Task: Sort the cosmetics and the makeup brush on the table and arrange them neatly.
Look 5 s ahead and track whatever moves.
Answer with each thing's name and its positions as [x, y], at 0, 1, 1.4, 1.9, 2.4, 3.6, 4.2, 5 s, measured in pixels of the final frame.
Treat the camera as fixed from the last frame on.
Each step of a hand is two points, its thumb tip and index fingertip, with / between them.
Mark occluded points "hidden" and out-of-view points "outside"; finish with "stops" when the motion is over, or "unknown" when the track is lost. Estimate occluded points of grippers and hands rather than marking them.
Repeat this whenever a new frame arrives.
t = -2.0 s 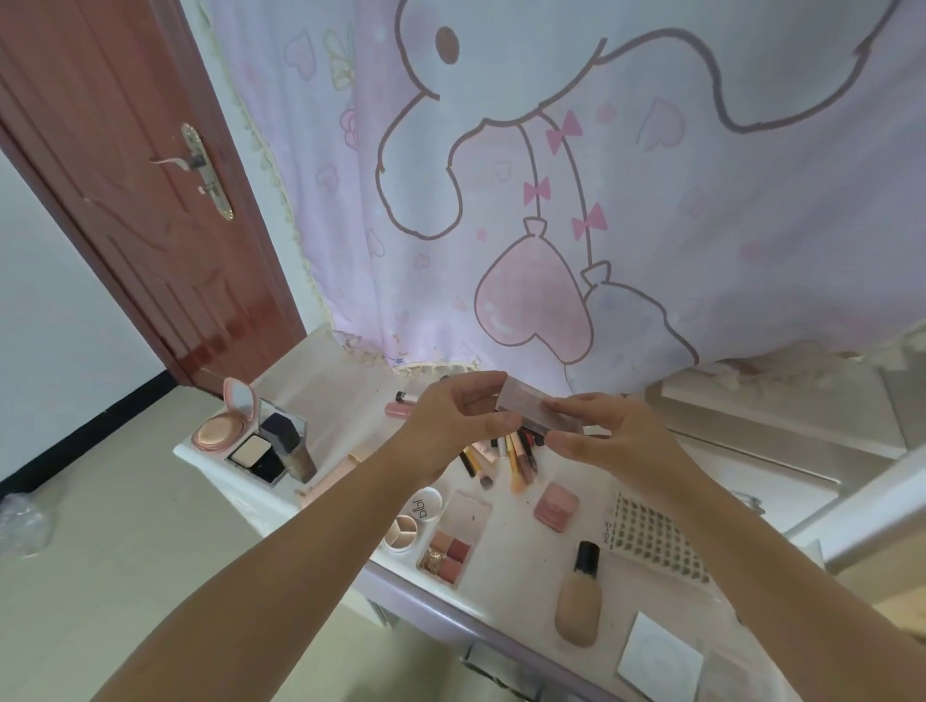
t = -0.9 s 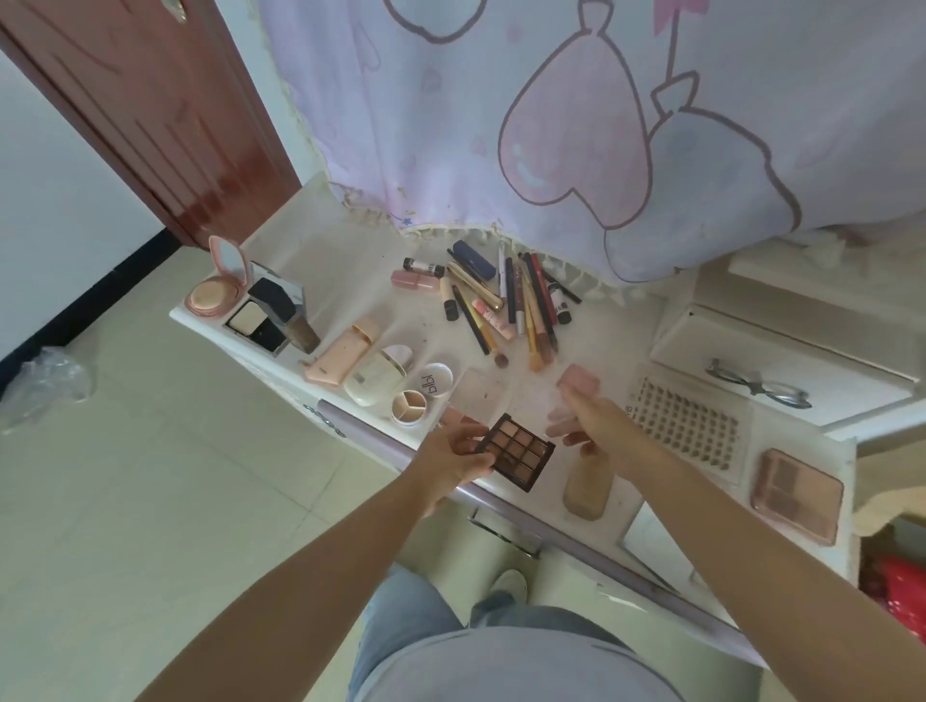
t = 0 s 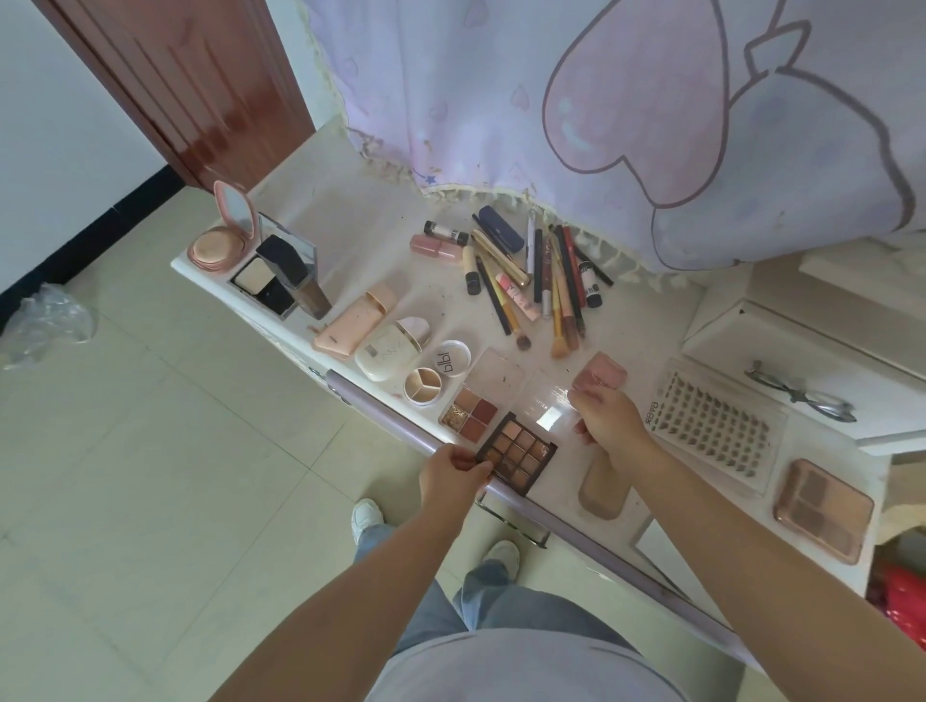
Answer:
beige foundation bottle with black cap: [603, 486] [611, 483] [628, 465] [644, 439] [675, 361] [688, 326] [704, 358] [721, 400]
left hand: [488, 468]/[478, 460] [513, 442]/[512, 435] [579, 492]/[576, 427] [611, 456]/[602, 420] [622, 407]/[626, 353] [636, 357]/[624, 339] [636, 376]/[628, 362] [661, 418]/[653, 388]
right hand: [570, 395]/[565, 400] [659, 497]/[622, 470] [632, 457]/[633, 415] [666, 370]/[674, 415] [681, 277]/[669, 306] [680, 282]/[674, 243] [681, 326]/[672, 294] [716, 329]/[717, 312]

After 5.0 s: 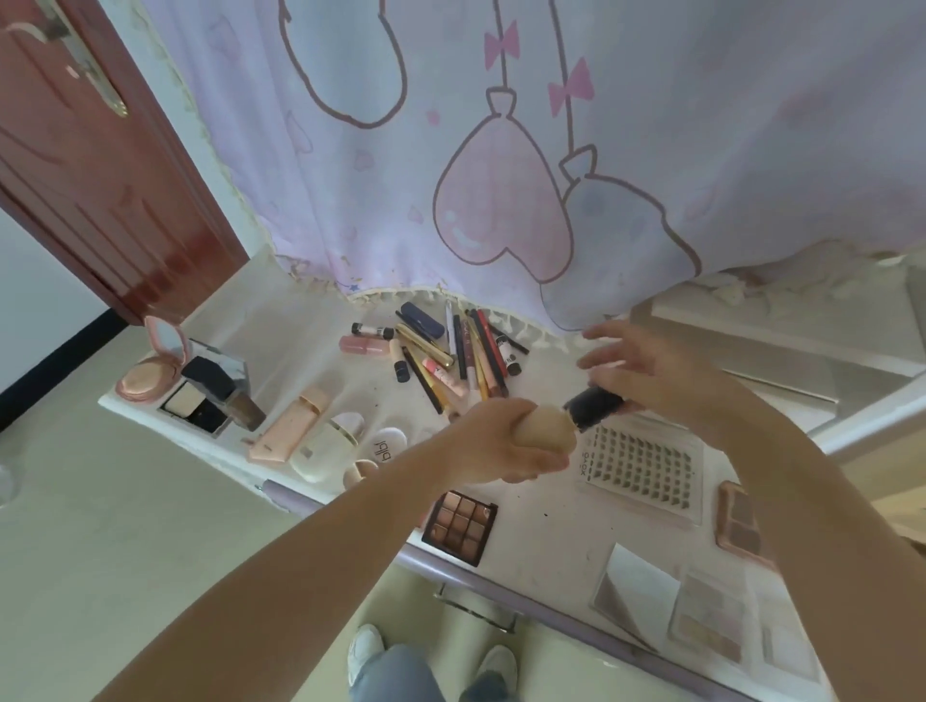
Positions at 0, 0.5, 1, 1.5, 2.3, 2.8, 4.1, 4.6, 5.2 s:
beige foundation bottle with black cap: [557, 426] [556, 486] [534, 520] [530, 520] [539, 521] stops
silver mirrored compact palette: [635, 593] [635, 593] [635, 593] [635, 585] outside outside outside outside [630, 636]
left hand: [563, 460]/[554, 434] [557, 521]/[558, 482] [532, 555]/[542, 512] [514, 550]/[525, 491] [511, 559]/[508, 546] [570, 563]/[579, 504] [639, 605]/[591, 508] [588, 671]/[590, 579] [549, 608]/[548, 585]
right hand: [583, 372]/[577, 358] [567, 544]/[573, 526] [577, 538]/[574, 496] [628, 696]/[628, 573] outside/[539, 601] [608, 571]/[606, 511] [648, 606]/[614, 578] [647, 577]/[632, 609] [622, 522]/[615, 547]

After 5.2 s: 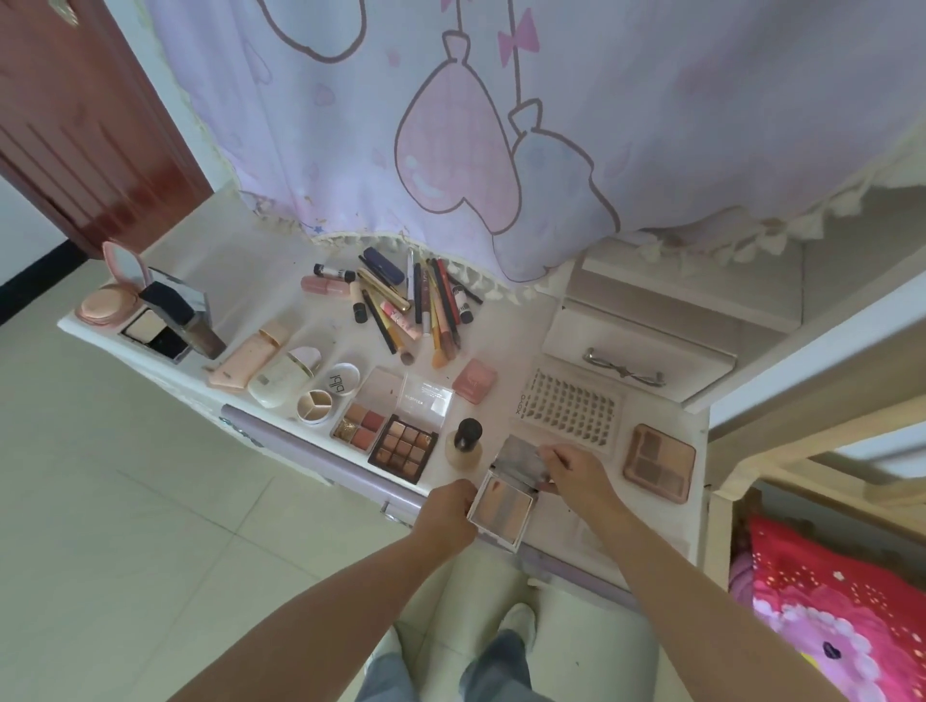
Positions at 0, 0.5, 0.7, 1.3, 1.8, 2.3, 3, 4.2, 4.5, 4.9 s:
silver mirrored compact palette: [502, 507] [500, 494] [501, 494] [529, 496] stops
white nine-pan palette with clear lid: [584, 537] [584, 537] [609, 527] [581, 504] [592, 467] [573, 497] [571, 531] [573, 525] stops
small clear single-pan white compact: [665, 553] [665, 553] [665, 553] [665, 553] [665, 553] [665, 553] [665, 553] [665, 553] [669, 550] [704, 478]
left hand: [473, 517]/[476, 501] [469, 507]/[463, 485] [471, 504]/[462, 486] [552, 534]/[556, 456] [538, 500]/[571, 414] [529, 518]/[574, 460] [551, 552]/[542, 501] [556, 515]/[541, 498] [601, 525]/[596, 507] [680, 490]/[677, 464]
right hand: [541, 449]/[533, 469] [559, 446]/[552, 447] [590, 537]/[595, 486] [579, 543]/[579, 479] [577, 515]/[576, 458] [603, 467]/[597, 469] [613, 484]/[610, 493] [657, 563]/[653, 521] [664, 573]/[657, 524] [716, 506]/[722, 498]

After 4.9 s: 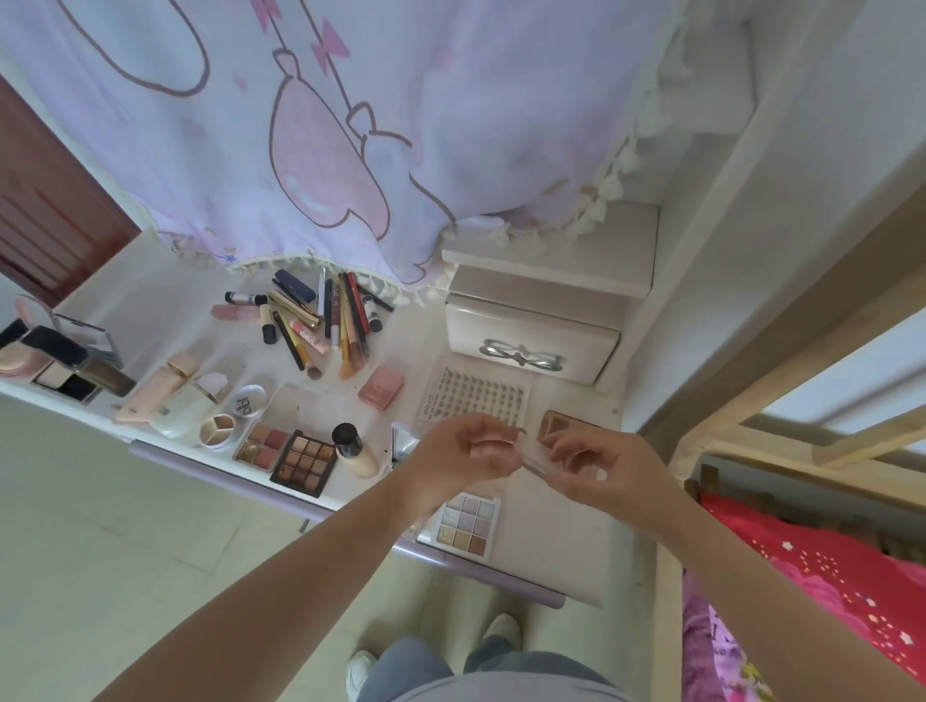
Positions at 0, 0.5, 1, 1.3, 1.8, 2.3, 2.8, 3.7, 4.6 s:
small clear single-pan white compact: [537, 454] [531, 433] [540, 517] [537, 551] stops
pink-brown four-pan contour palette: [564, 430] [564, 430] [564, 430] [564, 430] [566, 444] [572, 415] [576, 357] [593, 324] [577, 334]
left hand: [525, 470]/[523, 443] [501, 441]/[507, 421] [517, 532]/[524, 519] [508, 554]/[517, 538] [497, 523]/[501, 511] [517, 436]/[511, 426] [534, 323]/[564, 329] [547, 350]/[550, 289] [527, 358]/[531, 310]
right hand: [538, 480]/[544, 471] [528, 454]/[539, 439] [570, 472]/[560, 481] [560, 504]/[551, 514] [574, 473]/[583, 446] [563, 456]/[561, 399] [592, 423]/[570, 325] [602, 353]/[575, 296] [567, 361]/[564, 301]

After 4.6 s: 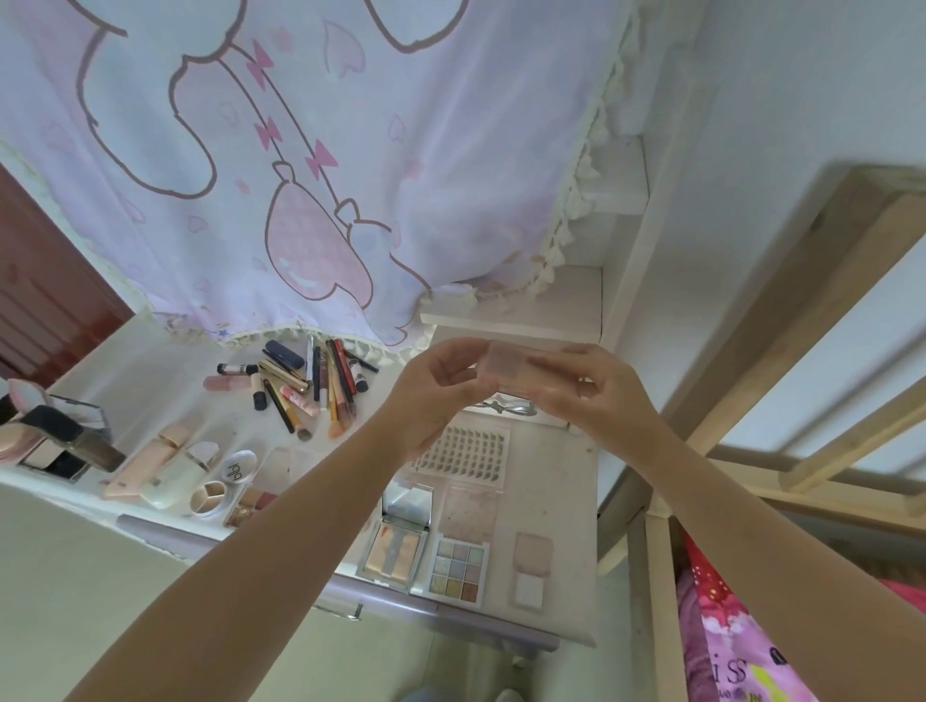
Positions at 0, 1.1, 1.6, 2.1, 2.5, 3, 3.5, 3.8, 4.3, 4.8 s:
pink-brown four-pan contour palette: [530, 371] [543, 499] [554, 495] [552, 493] [523, 483] stops
clear false eyelash box: [462, 453] [462, 453] [462, 453] [462, 453] [459, 452] [456, 456] [460, 438] [458, 379] [419, 372] [412, 379]
left hand: [497, 398]/[496, 357] [511, 528]/[513, 488] [494, 488]/[492, 469] [466, 460]/[467, 447] [421, 421]/[424, 404] [383, 401]/[394, 391] [411, 406]/[419, 387] [417, 369]/[432, 338] [378, 351]/[393, 331] [372, 352]/[397, 314]
right hand: [526, 394]/[521, 347] [584, 466]/[573, 468] [586, 453]/[570, 459] [590, 452]/[587, 457] [485, 473]/[483, 441] [464, 492]/[466, 423] [454, 473]/[467, 428] [456, 414]/[468, 383] [410, 398]/[421, 378] [384, 400]/[412, 361]

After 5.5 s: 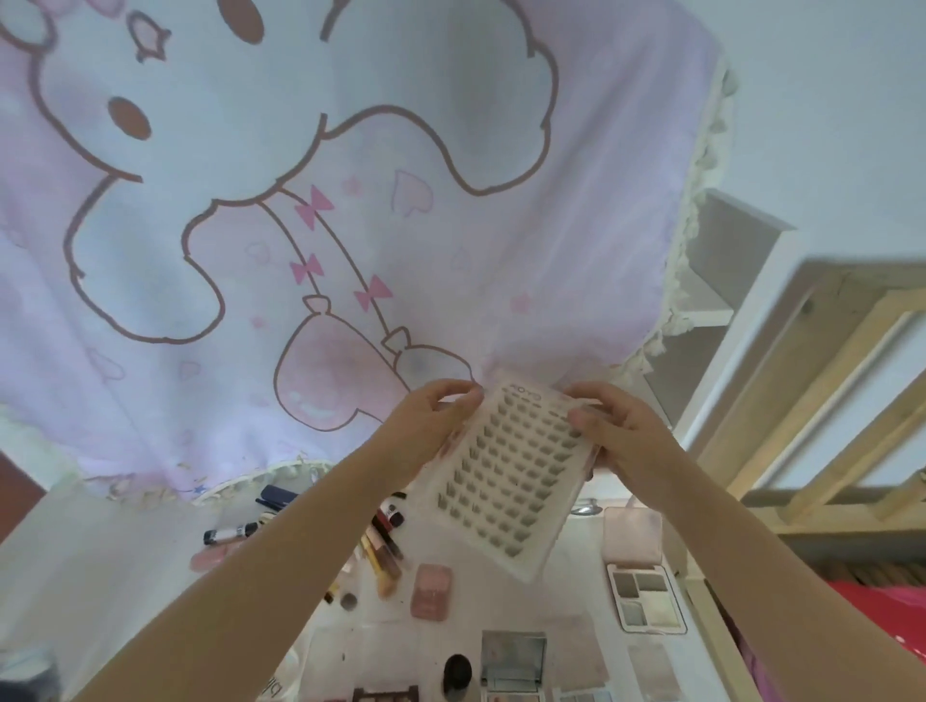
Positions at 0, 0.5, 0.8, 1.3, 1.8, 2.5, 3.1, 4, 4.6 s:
clear false eyelash box: [509, 470] [489, 425] [506, 501] [503, 539] [521, 578] [523, 560] [527, 556] [540, 601] [539, 611]
left hand: [482, 396]/[492, 394] [473, 446]/[438, 361] [478, 496]/[477, 421] [481, 548]/[485, 470] [474, 588]/[475, 523] [485, 604]/[470, 553] [487, 581]/[472, 540] [481, 605]/[477, 590] [462, 581]/[464, 564]
right hand: [565, 415]/[557, 403] [538, 440]/[530, 432] [507, 561]/[484, 460] [574, 538]/[518, 510] [606, 485]/[604, 498] [545, 502]/[540, 506] [541, 498]/[534, 496] [572, 518]/[564, 507] [553, 537]/[551, 525]

